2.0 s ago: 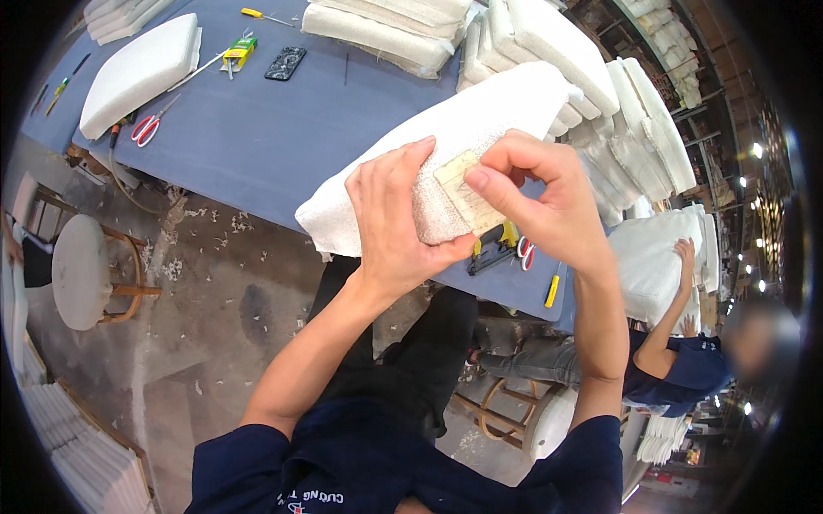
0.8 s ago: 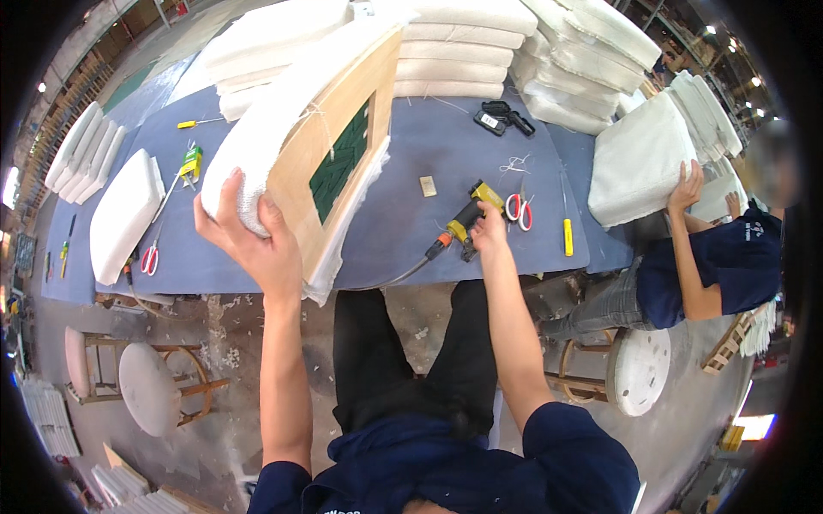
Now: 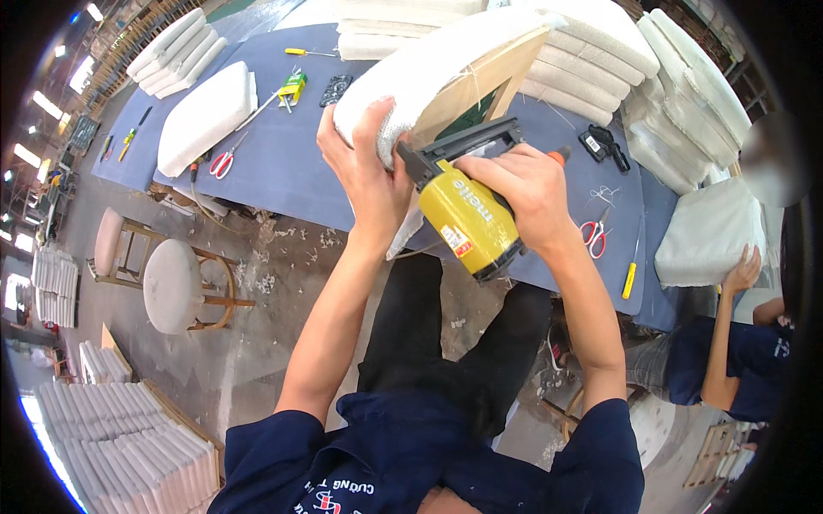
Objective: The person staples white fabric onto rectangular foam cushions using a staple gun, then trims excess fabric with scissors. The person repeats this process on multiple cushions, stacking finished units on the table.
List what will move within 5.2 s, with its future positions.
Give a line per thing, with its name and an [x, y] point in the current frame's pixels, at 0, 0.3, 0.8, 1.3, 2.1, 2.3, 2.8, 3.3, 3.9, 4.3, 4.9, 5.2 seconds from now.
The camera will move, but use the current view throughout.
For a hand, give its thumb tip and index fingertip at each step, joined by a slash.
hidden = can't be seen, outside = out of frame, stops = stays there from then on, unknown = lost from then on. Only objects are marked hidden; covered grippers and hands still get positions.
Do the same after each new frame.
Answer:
white fabric seat cushion with wooden base: [437, 84] [440, 84] [499, 109] [428, 189] [429, 201] [427, 199] [428, 197] [431, 199] [433, 203] [408, 122] [418, 125] [448, 112]
yellow pneumatic staple gun: [471, 199] [462, 198] [554, 203] [558, 244] stops
left hand: [402, 138]/[384, 102] [397, 144]/[384, 103] [439, 165]/[457, 132] [350, 257]/[365, 244] [453, 308]/[478, 278] [448, 305]/[477, 278] [452, 308]/[484, 293] [463, 305]/[476, 296] [418, 305]/[443, 280] [361, 110]/[292, 28] [412, 88]/[362, 0] [441, 114]/[436, 89]
right hand: [474, 194]/[462, 165] [468, 191]/[456, 166] [538, 209]/[561, 201] [518, 299]/[508, 294] [484, 287]/[467, 287] [479, 281]/[458, 280] [476, 281]/[455, 274] [474, 278]/[455, 273] [500, 278]/[467, 265] [544, 131]/[559, 74] [467, 63]/[434, 13] [528, 80]/[507, 32]

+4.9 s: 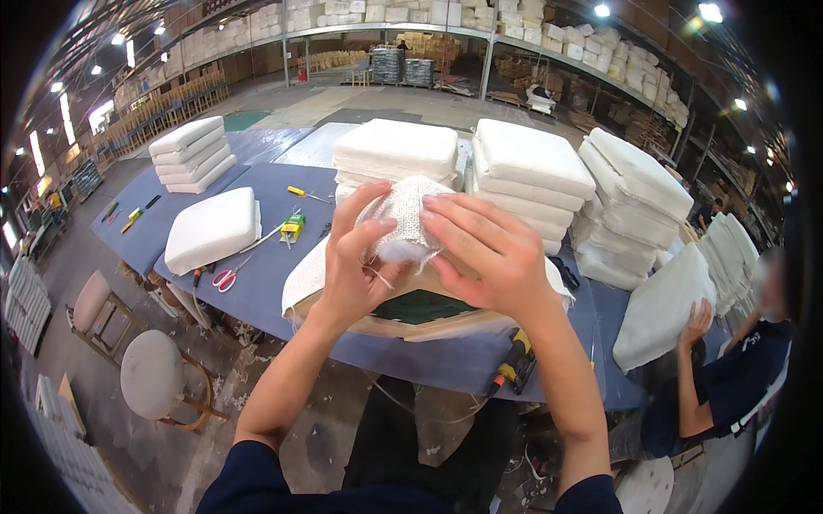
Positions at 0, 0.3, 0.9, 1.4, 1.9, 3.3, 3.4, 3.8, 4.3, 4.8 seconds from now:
white fabric seat cushion with wooden base: [418, 276] [432, 270] [438, 283] [451, 317] [452, 317] [515, 387] [516, 383] [506, 336] [466, 294] [449, 259]
left hand: [414, 256]/[399, 211] [428, 270]/[427, 258] [464, 303]/[483, 302] [482, 381]/[494, 388] [484, 361]/[497, 367] [520, 390]/[554, 350] [517, 371]/[549, 342] [455, 396]/[517, 332] [423, 370]/[446, 263] [413, 259]/[361, 183]
right hand: [442, 242]/[429, 221] [472, 249]/[460, 230] [495, 244]/[493, 237] [491, 273]/[481, 226] [515, 267]/[532, 240] [561, 412]/[540, 384] [555, 410]/[535, 380] [507, 389]/[487, 369] [429, 346]/[430, 342] [494, 311]/[504, 310]

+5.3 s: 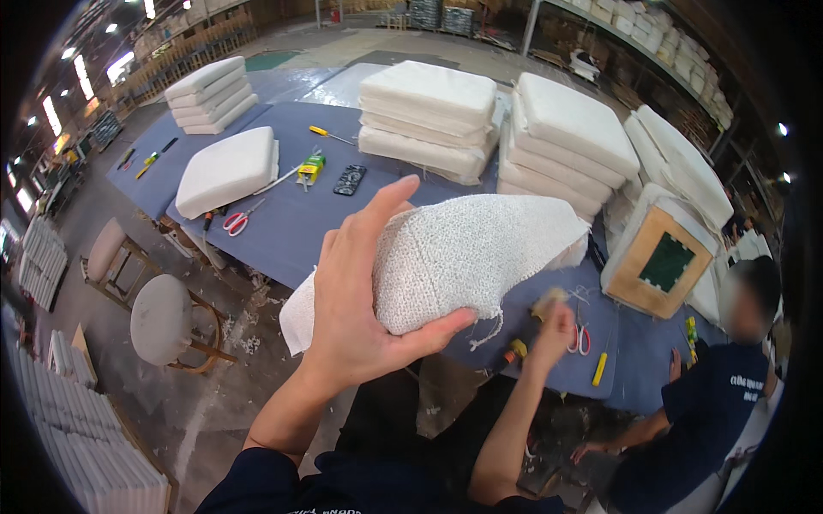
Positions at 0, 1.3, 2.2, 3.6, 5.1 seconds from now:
white fabric seat cushion with wooden base: [444, 263] [528, 273] [470, 234] [388, 237] [460, 321]
yellow pneumatic staple gun: [521, 344] [521, 344] [536, 321] [534, 333] [551, 344]
small beige card: [550, 303] [619, 273] [579, 331] stops
left hand: [453, 317]/[403, 185] [484, 254]/[483, 180] [466, 181]/[466, 126] [399, 257]/[418, 172] [485, 344]/[515, 341]
right hand: [553, 303]/[546, 305] [620, 278]/[613, 292] [538, 308]/[536, 308] [527, 330]/[547, 323] [516, 360]/[503, 329]

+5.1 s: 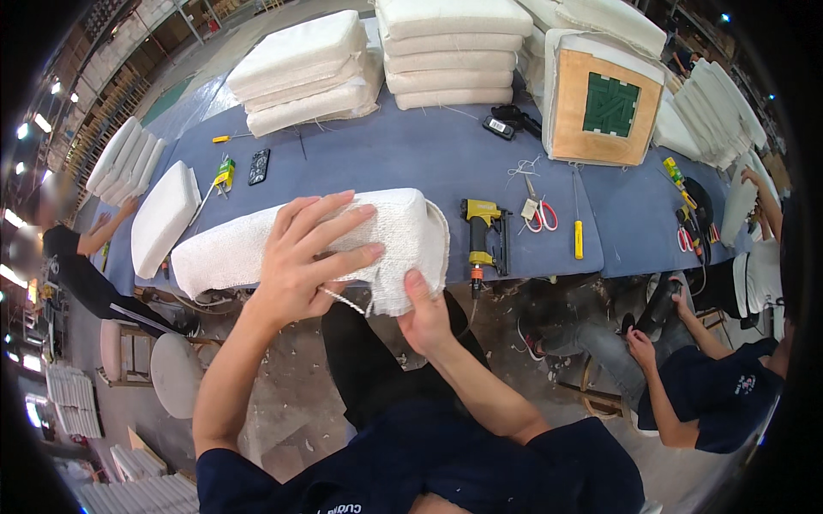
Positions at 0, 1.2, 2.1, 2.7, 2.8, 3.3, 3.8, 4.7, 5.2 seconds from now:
white fabric seat cushion with wooden base: [321, 251] [302, 195] [306, 178] [294, 181] [296, 180] [309, 176] [294, 169] [243, 191] [270, 243]
yellow pneumatic staple gun: [485, 235] [485, 235] [485, 235] [476, 212] [453, 233] [391, 226] [460, 231] [436, 215] [436, 215]
left hand: [348, 263]/[377, 247] [342, 202]/[366, 168] [383, 185]/[401, 162] [384, 163]/[399, 130] [385, 158]/[402, 125] [353, 149]/[404, 125] [304, 130]/[303, 81] [216, 232]/[161, 183] [310, 302]/[213, 230]
right hand: [415, 265]/[398, 237] [413, 206]/[384, 190] [382, 247]/[387, 236] [453, 219]/[466, 197] [415, 238]/[426, 207] [347, 229]/[352, 214] [449, 241]/[476, 227] [334, 159]/[354, 121] [282, 284]/[290, 255]

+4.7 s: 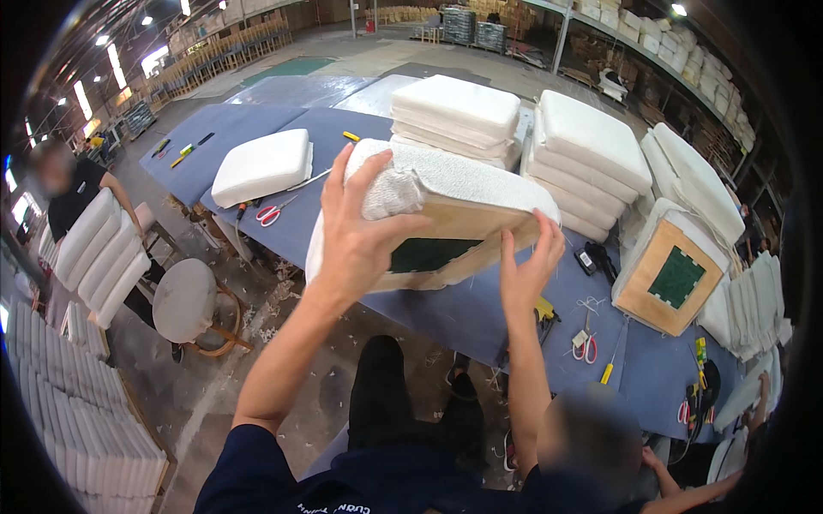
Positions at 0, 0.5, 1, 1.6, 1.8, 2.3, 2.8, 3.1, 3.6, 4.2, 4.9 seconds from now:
white fabric seat cushion with wooden base: [437, 218] [459, 277] [473, 292] [453, 277] [450, 266] [450, 254] [456, 225] [450, 194] [440, 211] [439, 225] [520, 201]
yellow pneumatic staple gun: [543, 317] [543, 317] [543, 317] [543, 317] [543, 317] [543, 317] [543, 317] [543, 317] [543, 333] [532, 278] [552, 267]
left hand: [400, 235]/[401, 169] [445, 333]/[418, 236] [442, 344]/[461, 299] [436, 303]/[461, 249] [434, 296]/[466, 263] [431, 293]/[435, 247] [423, 264]/[437, 197] [426, 179]/[429, 150] [411, 180]/[409, 142] [437, 198]/[437, 151] [521, 193]/[528, 110]
right hand: [502, 237]/[532, 220] [463, 313]/[471, 294] [475, 368]/[478, 350] [465, 311]/[468, 286] [467, 304]/[467, 281] [430, 301]/[441, 270] [428, 263]/[434, 243] [447, 262]/[449, 239] [533, 346]/[557, 321] [499, 291]/[506, 270] [527, 281]/[544, 262]

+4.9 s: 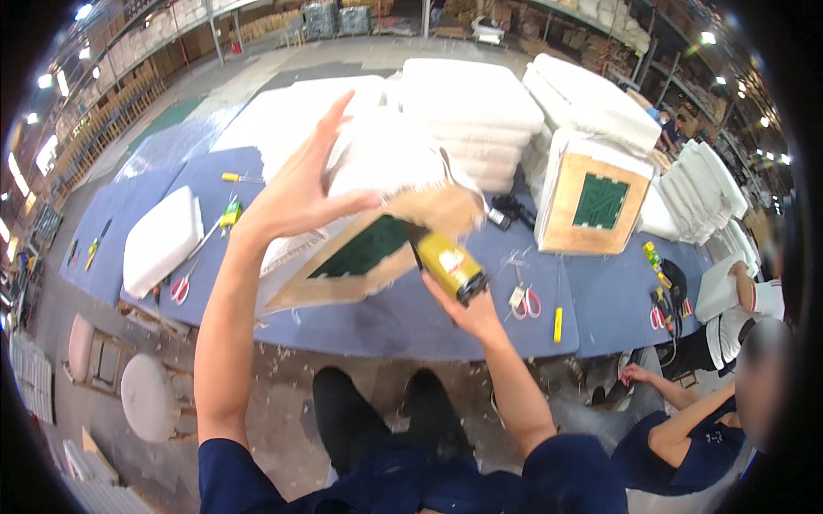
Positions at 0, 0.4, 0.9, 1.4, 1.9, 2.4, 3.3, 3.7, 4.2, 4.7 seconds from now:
white fabric seat cushion with wooden base: [373, 218] [444, 211] [427, 202] [423, 185] [425, 176] stops
yellow pneumatic staple gun: [445, 261] [473, 310] [471, 303] [471, 303] [471, 303] [489, 307] [502, 195] [477, 195] [495, 191] [480, 185]
left hand: [371, 210]/[353, 110] [417, 241]/[437, 174] [409, 222]/[437, 168] [442, 206]/[465, 147] [465, 175]/[486, 146] [485, 158]/[488, 134] [474, 172]/[495, 136] [464, 130]/[473, 123] [461, 160]/[481, 135] [452, 168]/[482, 136]
right hand: [423, 285]/[436, 258] [471, 311]/[478, 297] [492, 240]/[468, 255] [501, 191]/[485, 191] [488, 195]/[474, 202] [445, 298]/[459, 281] [486, 204]/[488, 203] [466, 205]/[469, 204] [476, 200]/[477, 199] [462, 201]/[467, 194]

